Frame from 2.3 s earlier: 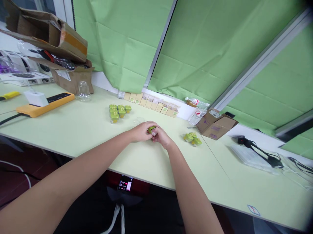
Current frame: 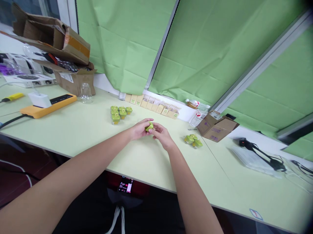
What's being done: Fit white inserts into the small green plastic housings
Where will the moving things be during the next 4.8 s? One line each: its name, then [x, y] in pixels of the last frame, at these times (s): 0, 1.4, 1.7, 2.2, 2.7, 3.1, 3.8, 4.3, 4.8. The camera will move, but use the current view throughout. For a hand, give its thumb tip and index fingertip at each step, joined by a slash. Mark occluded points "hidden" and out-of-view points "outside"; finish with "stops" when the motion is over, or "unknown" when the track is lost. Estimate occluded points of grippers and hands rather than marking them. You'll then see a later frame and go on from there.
green plastic housing: [150, 127] [154, 129] [157, 129] [155, 129] [149, 133] stops
thin pale plastic pin: hidden hidden [152, 125] [148, 121] [149, 122] [150, 122] [154, 126] [154, 127] [160, 126]
left hand: [151, 127]/[154, 120] [152, 130]/[151, 130] [150, 124]/[149, 125] [147, 122]/[148, 119] [150, 120]/[150, 120] [152, 124]/[151, 122] [152, 128]/[154, 126] [150, 127]/[156, 126] [151, 136]/[154, 125]
right hand: [151, 130]/[150, 125] [152, 134]/[155, 129] [155, 132]/[159, 128] [153, 130]/[157, 128] [151, 132]/[153, 130] [157, 128]/[156, 126] [157, 126]/[155, 126] [153, 128]/[154, 128] [160, 125]/[160, 125]

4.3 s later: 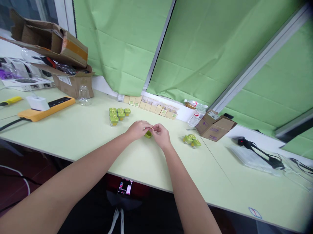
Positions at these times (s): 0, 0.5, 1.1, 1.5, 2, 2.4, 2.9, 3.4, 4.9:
green plastic housing: [148, 135] [149, 132] [148, 123] [148, 126] hidden hidden hidden [150, 123] [154, 124]
left hand: [148, 128]/[154, 127] [150, 137]/[152, 126] [146, 128]/[152, 120] [147, 129]/[154, 121] [148, 129]/[156, 123] [148, 130]/[155, 124] [148, 130]/[156, 124] [148, 128]/[153, 120] [151, 129]/[156, 120]
right hand: [152, 129]/[153, 128] [158, 126]/[158, 126] [155, 121]/[157, 121] [152, 124]/[150, 124] [153, 125]/[150, 126] [152, 128]/[148, 128] [152, 126]/[148, 128] [151, 124]/[153, 123] [156, 122]/[155, 123]

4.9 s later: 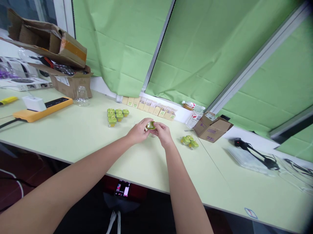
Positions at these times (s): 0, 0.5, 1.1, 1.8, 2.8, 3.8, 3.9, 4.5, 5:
green plastic housing: [152, 125] [153, 124] [161, 125] [155, 125] [154, 123] [151, 121] [151, 121] [151, 127] [149, 128]
white plastic insert: hidden hidden [152, 135] [150, 125] [149, 124] [149, 123] [149, 124] [149, 129] [148, 130]
left hand: [149, 130]/[154, 121] [151, 130]/[153, 120] [152, 136]/[154, 134] [151, 125]/[150, 122] [151, 124]/[149, 121] [151, 125]/[149, 121] [151, 126]/[150, 122] [149, 125]/[148, 123] [148, 126]/[149, 125]
right hand: [154, 123]/[153, 124] [155, 124]/[155, 125] [166, 124]/[164, 125] [157, 122]/[158, 125] [154, 123]/[153, 122] [153, 122]/[156, 119] [153, 123]/[155, 118] [151, 127]/[149, 125] [150, 128]/[148, 126]

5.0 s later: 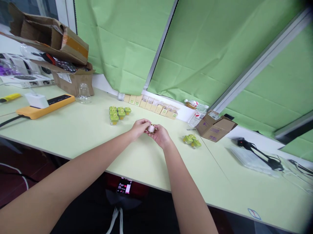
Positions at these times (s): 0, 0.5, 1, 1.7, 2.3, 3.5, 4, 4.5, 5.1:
green plastic housing: [152, 126] [153, 125] [154, 123] [158, 123] [160, 123] [149, 130] [149, 130] [149, 131] [174, 137]
white plastic insert: [151, 129] [151, 126] [151, 124] [153, 124] [157, 123] hidden hidden hidden hidden
small clear plastic cup: [140, 124] [140, 124] [140, 124] [140, 124] [140, 124] [148, 133] [148, 134] [149, 134] [173, 141]
left hand: [151, 125]/[151, 124] [154, 128]/[154, 122] [155, 125]/[153, 121] [154, 124]/[152, 122] [143, 123]/[143, 116] [150, 136]/[150, 131] [150, 137]/[151, 130] [152, 132]/[151, 130] [151, 131]/[150, 131]
right hand: [153, 127]/[150, 125] [155, 124]/[151, 122] [157, 122]/[157, 122] [161, 122]/[160, 122] [165, 121]/[163, 122] [153, 127]/[150, 127] [152, 128]/[149, 129] [151, 128]/[150, 129] [176, 137]/[177, 135]

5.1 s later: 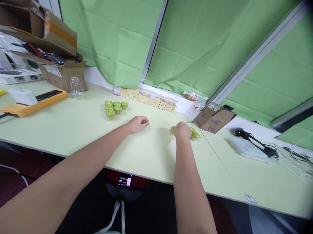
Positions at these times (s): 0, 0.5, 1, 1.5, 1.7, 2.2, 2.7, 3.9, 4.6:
green plastic housing: [173, 130] [178, 130] [184, 130] [190, 130] stops
small clear plastic cup: [173, 134] hidden hidden hidden [188, 134] stops
green plastic housing: [117, 103] [117, 103] [117, 103] [117, 103] hidden hidden hidden [157, 121] [152, 119]
left hand: [149, 124]/[149, 125] [148, 125]/[149, 125] [148, 125]/[149, 125] [140, 114]/[144, 111] [127, 110]/[132, 105] [123, 109]/[127, 107] [132, 112]/[137, 110] [147, 126]/[147, 119] [152, 123]/[155, 117]
right hand: [176, 130]/[177, 127] [189, 133]/[191, 131] [182, 129]/[182, 128] [179, 130]/[179, 130] [172, 129]/[172, 128] [166, 127]/[165, 126] [158, 122]/[158, 120] [160, 117]/[161, 118] [154, 119]/[153, 120]

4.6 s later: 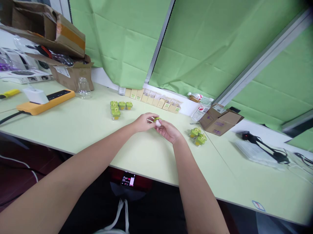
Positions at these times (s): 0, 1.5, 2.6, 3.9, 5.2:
left hand: [156, 124]/[159, 118] [154, 126]/[157, 118] [156, 119]/[157, 114] [158, 121]/[152, 116] [154, 122]/[154, 122]

